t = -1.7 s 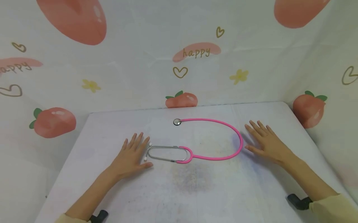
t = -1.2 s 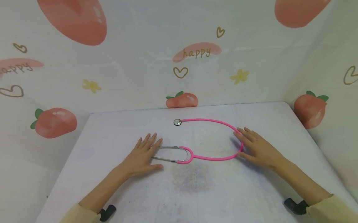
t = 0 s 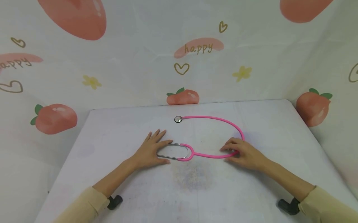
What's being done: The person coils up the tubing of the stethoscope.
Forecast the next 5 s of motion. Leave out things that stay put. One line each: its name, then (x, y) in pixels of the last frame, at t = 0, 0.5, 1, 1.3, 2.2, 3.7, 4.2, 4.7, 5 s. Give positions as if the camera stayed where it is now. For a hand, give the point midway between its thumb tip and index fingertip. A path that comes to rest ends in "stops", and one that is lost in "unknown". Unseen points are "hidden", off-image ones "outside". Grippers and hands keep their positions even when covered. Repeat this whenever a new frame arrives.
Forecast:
pink stethoscope: (204, 155) (203, 155) (204, 147) (206, 143) (208, 138) (203, 145) (199, 140) (191, 131) (190, 130)
left hand: (169, 152) (168, 152) (167, 148) (169, 144) (177, 147) (188, 143) (181, 139) (173, 131) (172, 131)
right hand: (223, 157) (225, 158) (227, 148) (226, 142) (210, 126) (188, 130) (200, 119) (210, 113) (210, 112)

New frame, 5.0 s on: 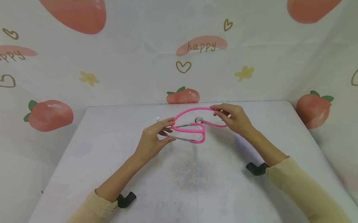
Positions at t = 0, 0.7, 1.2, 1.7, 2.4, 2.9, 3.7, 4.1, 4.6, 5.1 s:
pink stethoscope: (191, 131) (196, 125) (191, 120) (190, 124) (190, 126) (189, 127) (194, 131) (195, 133) (197, 138) (199, 138)
left hand: (173, 132) (181, 134) (176, 129) (176, 132) (176, 134) (175, 134) (177, 141) (182, 141) (184, 144) (186, 140)
right hand: (212, 112) (212, 123) (211, 135) (208, 143) (206, 142) (206, 138) (200, 127) (195, 125) (194, 115) (192, 111)

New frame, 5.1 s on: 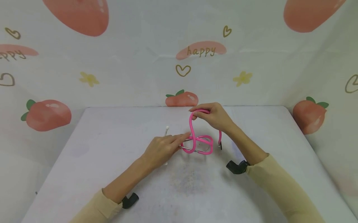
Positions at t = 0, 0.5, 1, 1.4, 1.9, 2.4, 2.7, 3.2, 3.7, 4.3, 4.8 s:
pink stethoscope: (197, 140) (198, 140) (199, 141) (197, 137) (195, 132) (190, 125) (181, 118) (178, 121) (180, 125) (182, 130) (185, 135)
left hand: (184, 143) (185, 144) (186, 145) (183, 142) (183, 138) (179, 133) (172, 125) (168, 126) (170, 130) (173, 134) (176, 138)
right hand: (191, 113) (188, 117) (185, 124) (187, 127) (188, 131) (191, 133) (198, 135) (201, 148) (200, 150) (194, 148) (193, 137)

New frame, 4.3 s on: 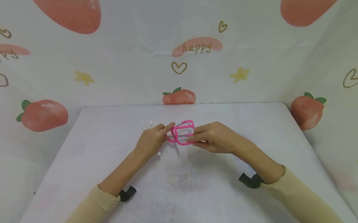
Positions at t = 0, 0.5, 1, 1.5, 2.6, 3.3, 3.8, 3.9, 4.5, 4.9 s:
pink stethoscope: (179, 128) (181, 133) (188, 138) (192, 139) (188, 128) (181, 118) (177, 116) stops
left hand: (170, 133) (173, 137) (178, 142) (180, 142) (176, 134) (171, 125) stops
right hand: (190, 146) (189, 135) (189, 120) (189, 115) (193, 128) (187, 132) (187, 132) (186, 133) (186, 133) (189, 127)

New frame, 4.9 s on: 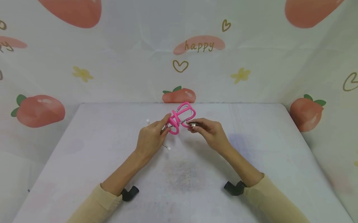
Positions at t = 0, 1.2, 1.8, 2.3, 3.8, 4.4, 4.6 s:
pink stethoscope: (178, 115) (183, 119) (187, 123) (186, 122) (187, 124) stops
left hand: (169, 123) (174, 125) (177, 129) stops
right hand: (190, 127) (195, 111) (192, 117) (193, 112) (194, 115) (194, 119) (193, 122)

